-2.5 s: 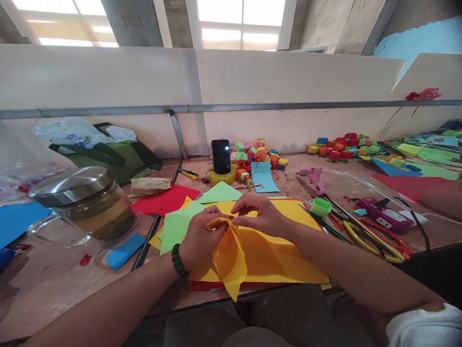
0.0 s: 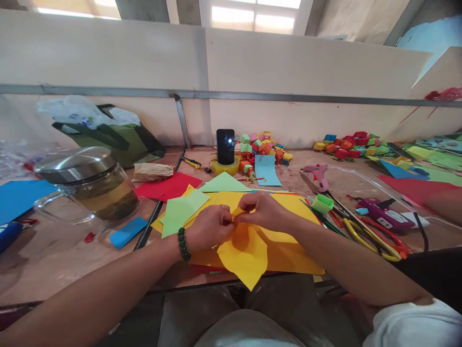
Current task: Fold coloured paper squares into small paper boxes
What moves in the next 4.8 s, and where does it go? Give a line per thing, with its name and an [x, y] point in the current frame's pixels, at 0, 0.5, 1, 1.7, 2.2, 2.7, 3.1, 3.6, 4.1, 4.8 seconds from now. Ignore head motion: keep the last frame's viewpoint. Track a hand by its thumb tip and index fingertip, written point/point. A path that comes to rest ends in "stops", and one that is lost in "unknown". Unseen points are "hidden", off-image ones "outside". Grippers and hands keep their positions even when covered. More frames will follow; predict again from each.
yellow folded paper square: [244, 251] [246, 238] [246, 245] [244, 242] [238, 243] [245, 240] [247, 231] [242, 245] [246, 247] [245, 247]
left hand: [232, 224]/[224, 235] [229, 219]/[223, 228] [228, 221]/[236, 227] [229, 223]/[233, 230] [228, 220]/[229, 228] [232, 224]/[232, 228] [236, 223]/[224, 226] [235, 219]/[234, 228] [227, 226]/[241, 226] [234, 218]/[235, 228]
right hand: [232, 216]/[242, 218] [244, 216]/[251, 222] [237, 222]/[241, 220] [240, 219]/[241, 220] [235, 216]/[232, 210] [246, 220]/[234, 205] [248, 216]/[236, 206] [239, 212]/[238, 212] [239, 224]/[242, 226] [242, 219]/[240, 221]

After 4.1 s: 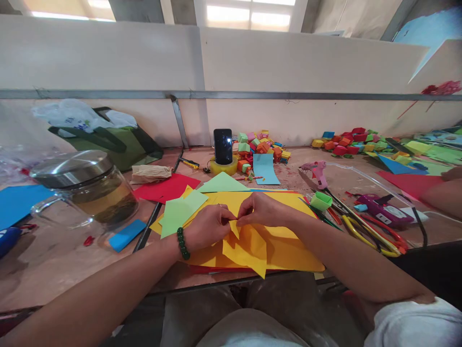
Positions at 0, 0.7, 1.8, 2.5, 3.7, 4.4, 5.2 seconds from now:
yellow folded paper square: [245, 247] [243, 247] [243, 241] [235, 222] [243, 237] [229, 242] [232, 231]
left hand: [226, 226]/[239, 225] [232, 218]/[233, 227] [233, 214]/[244, 193] [242, 230]/[248, 200] unknown
right hand: [238, 224]/[240, 226] [240, 218]/[238, 220] [239, 205]/[239, 213] [239, 200]/[239, 204] [238, 210]/[243, 215] [234, 210]/[236, 211] [238, 203]/[235, 205]

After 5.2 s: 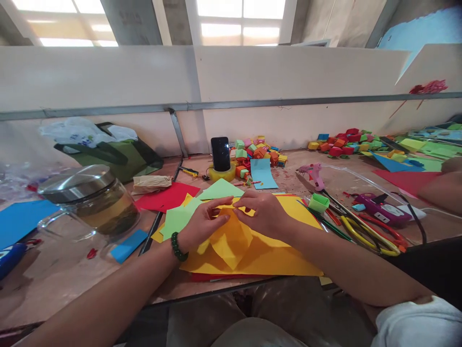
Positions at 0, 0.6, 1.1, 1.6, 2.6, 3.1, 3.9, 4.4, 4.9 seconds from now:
yellow folded paper square: [232, 237] [237, 239] [238, 238] [241, 242] [239, 252] stops
left hand: [234, 214]/[236, 205] [230, 216]/[238, 212] [230, 215]/[239, 216] [232, 222]/[240, 204] [243, 242]/[240, 197] [243, 243]/[242, 198] [246, 244]/[239, 197] [245, 246]/[238, 196] [241, 238]/[240, 196]
right hand: [236, 209]/[234, 211] [239, 210]/[236, 213] [238, 211]/[234, 214] [235, 208]/[236, 213] [235, 214]/[232, 220] [234, 217]/[232, 219] [236, 217]/[232, 224] [235, 216]/[236, 224] [236, 216]/[238, 220]

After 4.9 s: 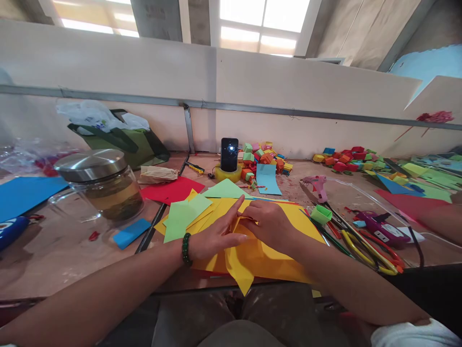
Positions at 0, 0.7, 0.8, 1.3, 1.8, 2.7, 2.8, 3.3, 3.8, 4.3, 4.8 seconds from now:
yellow folded paper square: [241, 254] [242, 223] [239, 220] [242, 219] [244, 223] [235, 240] [237, 242] [234, 248] [238, 243] [229, 196] [240, 215]
left hand: [249, 238]/[248, 197] [236, 215]/[245, 194] [236, 222]/[247, 197] [242, 231]/[246, 196] [231, 227]/[242, 196] [236, 220]/[239, 209] [233, 219]/[239, 214] [233, 222]/[238, 224] [235, 212]/[241, 209] [238, 208]/[236, 204] [225, 223]/[223, 228]
right hand: [241, 216]/[243, 221] [246, 205]/[244, 205] [245, 207]/[242, 206] [246, 209]/[247, 211] [248, 204]/[247, 212] [243, 211]/[242, 214] [239, 214]/[241, 216] [239, 219]/[235, 222] [247, 214]/[244, 217] [232, 208]/[244, 209] [243, 209]/[246, 208]

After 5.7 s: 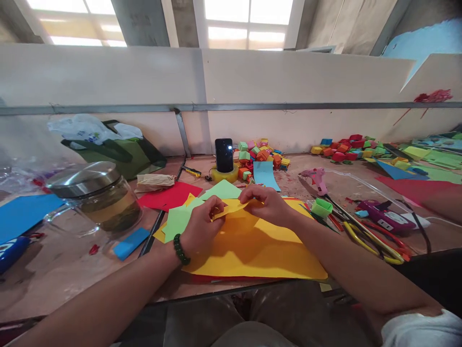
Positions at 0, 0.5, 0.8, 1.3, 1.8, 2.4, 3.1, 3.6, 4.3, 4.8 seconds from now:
yellow folded paper square: [232, 212] [229, 216] [234, 214] [235, 221] [236, 220] [232, 221] [239, 225] [236, 226] [236, 211] [240, 212]
left hand: [221, 218]/[220, 214] [219, 220]/[221, 216] [217, 220]/[221, 220] [219, 217]/[226, 222] [222, 226]/[228, 225] [226, 224]/[230, 217] [229, 224]/[231, 228] [234, 229]/[230, 232] [231, 208]/[236, 205] [235, 220]/[224, 183]
right hand: [249, 207]/[243, 208] [245, 215]/[237, 225] [242, 203]/[239, 208] [237, 212]/[233, 214] [233, 216]/[233, 219] [236, 221]/[226, 209] [240, 217]/[235, 208] [238, 222]/[229, 207] [240, 208]/[238, 198] [245, 216]/[239, 210]

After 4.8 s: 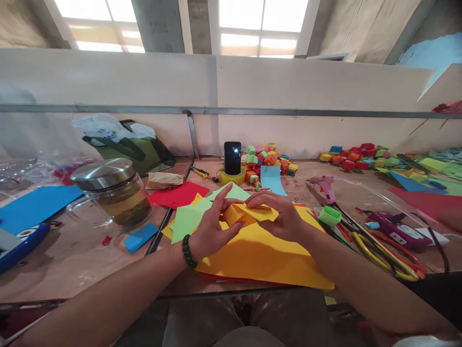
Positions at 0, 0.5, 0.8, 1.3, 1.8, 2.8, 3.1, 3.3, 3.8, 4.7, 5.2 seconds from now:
left hand: [243, 221]/[234, 184] [246, 219]/[245, 196] [239, 209]/[245, 211] [241, 214]/[237, 213] [233, 217]/[236, 215] [241, 216]/[242, 207] [240, 220]/[244, 213] [245, 221]/[245, 213] [244, 223]/[246, 204] [252, 236]/[253, 209] [244, 226]/[248, 212]
right hand: [253, 218]/[248, 212] [249, 211]/[250, 212] [248, 201]/[254, 209] [251, 208]/[258, 213] [259, 201]/[261, 201] [249, 210]/[249, 215] [246, 210]/[250, 210] [247, 210]/[247, 205] [250, 209]/[246, 184] [252, 218]/[249, 204] [249, 215]/[241, 200]

